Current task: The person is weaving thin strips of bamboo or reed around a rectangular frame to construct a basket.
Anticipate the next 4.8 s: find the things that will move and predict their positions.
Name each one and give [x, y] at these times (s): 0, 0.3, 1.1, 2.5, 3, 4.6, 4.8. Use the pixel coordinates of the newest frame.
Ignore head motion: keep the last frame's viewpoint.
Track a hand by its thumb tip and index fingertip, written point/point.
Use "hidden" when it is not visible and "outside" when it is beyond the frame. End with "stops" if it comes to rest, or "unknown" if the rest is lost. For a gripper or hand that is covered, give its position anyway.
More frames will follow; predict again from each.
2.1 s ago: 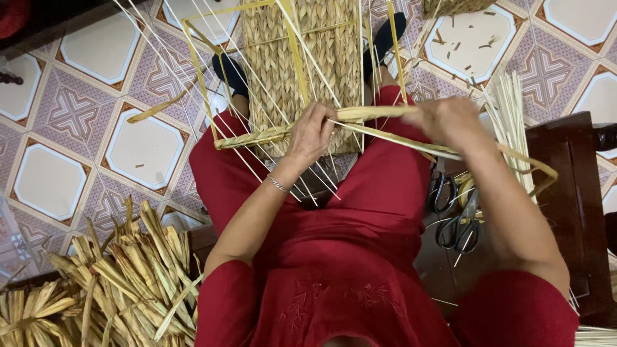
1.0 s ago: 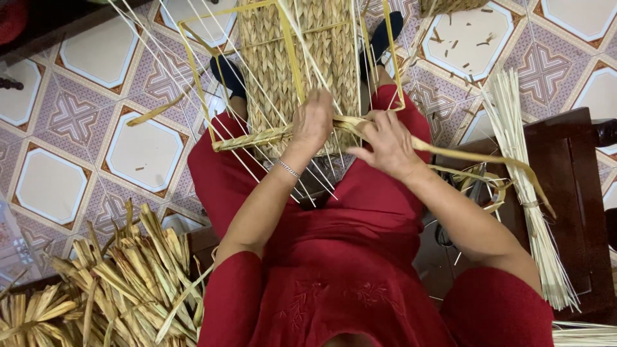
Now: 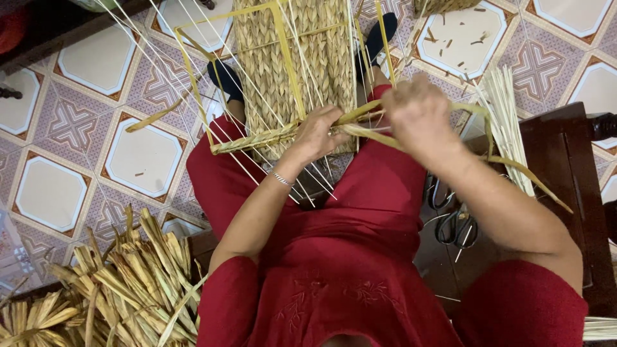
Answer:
rectangular basket frame with woven panel: [293, 82] [292, 81] [292, 81] [286, 68] stops
thin white reed strip: hidden hidden hidden [304, 14] hidden outside [467, 2]
long tan weaving strand: [405, 147] [434, 155] [452, 162] [415, 160] stops
left hand: [351, 141]/[351, 122] [352, 115]/[344, 110] [340, 105]/[336, 107] outside unknown
right hand: [390, 104]/[395, 102] [395, 116]/[400, 114] [358, 127]/[363, 124] [320, 38]/[315, 34] unknown

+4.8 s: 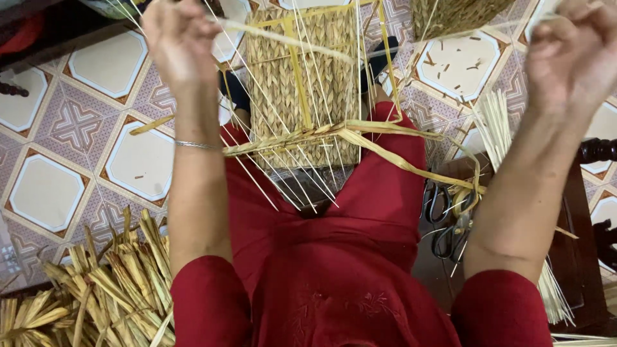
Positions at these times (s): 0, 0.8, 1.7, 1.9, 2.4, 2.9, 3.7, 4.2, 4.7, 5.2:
black-handled scissors: [435, 196] [435, 196] [435, 196] [435, 196] [436, 188] [453, 222] [364, 158] [357, 162] [362, 158] [361, 166]
thin white reed strip: [472, 31] hidden hidden hidden hidden hidden [318, 118] [320, 115] [323, 120] [327, 115]
left hand: [166, 4]/outside [290, 111]/[292, 100] [336, 108]/[333, 112] [334, 106]/[331, 108] [341, 114]/[343, 109] [327, 118]/[329, 116] [324, 122]/[325, 119] [325, 119]/[328, 116] [320, 124]/[330, 106] [316, 121]/[325, 100]
right hand: [603, 11]/[587, 22] [591, 73]/[575, 66] [422, 195]/[427, 192] [418, 200]/[423, 193] [418, 202]/[427, 194] [435, 226]/[448, 213] [365, 149]/[337, 156] [347, 162]/[338, 157] [355, 150]/[340, 157] [348, 170]/[350, 156]

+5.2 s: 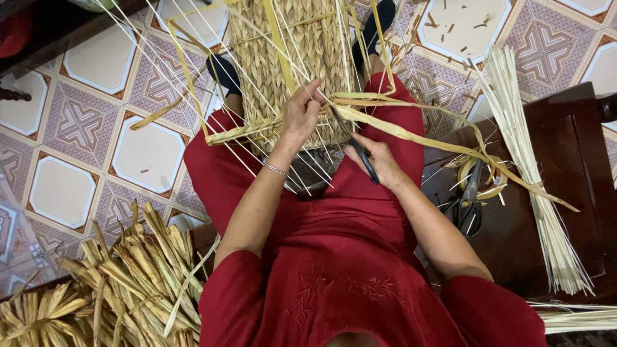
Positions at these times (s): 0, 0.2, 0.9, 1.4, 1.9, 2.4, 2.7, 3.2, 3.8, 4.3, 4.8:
rectangular basket frame with woven panel: [289, 67] [295, 67] [295, 67] [295, 67] [295, 67] [295, 67] [299, 54] [298, 64] [289, 73] [290, 69] [288, 65]
black-handled scissors: [357, 147] [392, 157] [435, 184] [428, 182] [432, 194] stops
thin white reed strip: [320, 94] [323, 96] [428, 116] [427, 120] [471, 143] [573, 114] [552, 132] [583, 159] stops
long tan weaving strand: [455, 147] [455, 147] [455, 147] [455, 147] [455, 147] [455, 147] [455, 147] [449, 147] [451, 166] [402, 155] [400, 154]
left hand: [311, 102]/[318, 78] [316, 104]/[316, 80] [365, 148]/[373, 137] [367, 161]/[379, 157] [394, 183]/[404, 175] [305, 138]/[310, 128] [296, 131]/[301, 121] [304, 115]/[305, 104] [328, 97]/[328, 98] [334, 98]/[340, 92] [345, 99]/[340, 100]
right hand: [348, 152]/[349, 136] [379, 166]/[389, 140] [426, 198]/[447, 179] [422, 198]/[440, 180] [444, 144]/[437, 137] [581, 167]/[582, 165] [568, 177]/[575, 175] [430, 117]/[435, 109] [368, 128]/[371, 131] [369, 114]/[356, 96] [360, 100]/[362, 89]

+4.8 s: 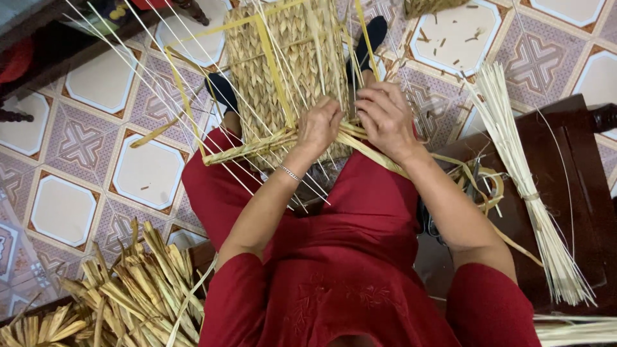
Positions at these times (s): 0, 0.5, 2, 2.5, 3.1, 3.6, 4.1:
long tan weaving strand: [395, 168] [448, 124] [445, 122] [439, 120] [444, 119] [437, 132] [435, 135]
left hand: [342, 114]/[337, 114] [343, 138]/[349, 109] [343, 99]/[335, 91] [344, 124]/[352, 104] [348, 119]/[360, 110] [365, 122]/[358, 98] [363, 124]/[353, 98]
right hand: [356, 115]/[358, 104] [371, 121]/[388, 118] [368, 135]/[373, 123] [389, 111]/[392, 116] [378, 104]/[373, 93] [389, 104]/[392, 108] [382, 99]/[382, 105]

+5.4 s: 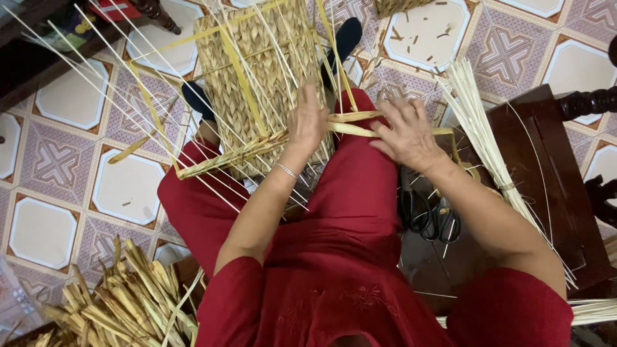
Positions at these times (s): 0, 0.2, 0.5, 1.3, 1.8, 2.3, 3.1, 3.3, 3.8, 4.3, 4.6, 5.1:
long tan weaving strand: [405, 135] [405, 139] [454, 105] [404, 140] [430, 109] [437, 127] [439, 127] [441, 120] [397, 141] [388, 137] [380, 127] [381, 132]
left hand: [322, 111]/[308, 76] [328, 114]/[330, 102] [332, 127]/[343, 102] [342, 113]/[341, 104] [340, 112]/[337, 112] [339, 104]/[329, 103] [337, 120]/[352, 108] [340, 110]/[342, 108] [340, 105]/[338, 101] [341, 105]/[341, 96] [330, 111]/[336, 108] [365, 106]/[361, 103]
right hand: [373, 138]/[378, 125] [375, 141]/[379, 133] [384, 109]/[407, 107] [383, 97]/[399, 101] [349, 109]/[362, 103] [373, 132]/[380, 117] [373, 103]/[372, 98] [357, 91]/[355, 79] [354, 97]/[351, 93] [365, 88]/[359, 88] [393, 79]/[385, 81] [399, 84]/[396, 81]

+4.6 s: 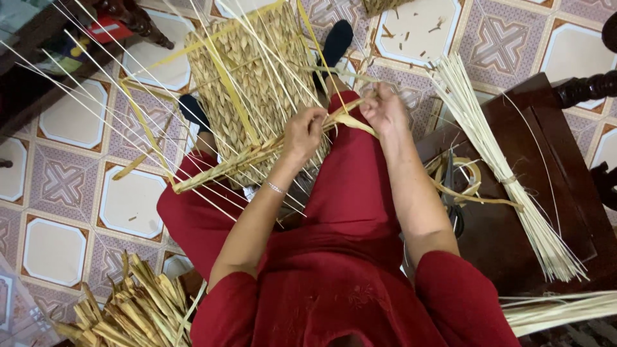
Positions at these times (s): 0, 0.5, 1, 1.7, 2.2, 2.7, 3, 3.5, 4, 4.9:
long tan weaving strand: [371, 132] [374, 137] [377, 139] [425, 45] [320, 50] [324, 67] [335, 87] [326, 87] [325, 109] [331, 201]
left hand: [322, 119]/[328, 116] [356, 112]/[352, 109] [340, 99]/[341, 98] [322, 107]/[329, 106] [336, 125]/[348, 108] [330, 92]/[309, 71] [339, 104]/[323, 82] [335, 109]/[330, 98] [327, 120]/[326, 115] [327, 190]/[335, 184]
right hand: [383, 83]/[375, 87] [389, 89]/[386, 86] [369, 128]/[362, 126] [350, 96]/[350, 97] [340, 98]/[337, 96] [337, 96]/[333, 103] [343, 101]/[339, 97] [343, 95]/[341, 91] [348, 96]/[345, 91] [335, 112]/[329, 105]

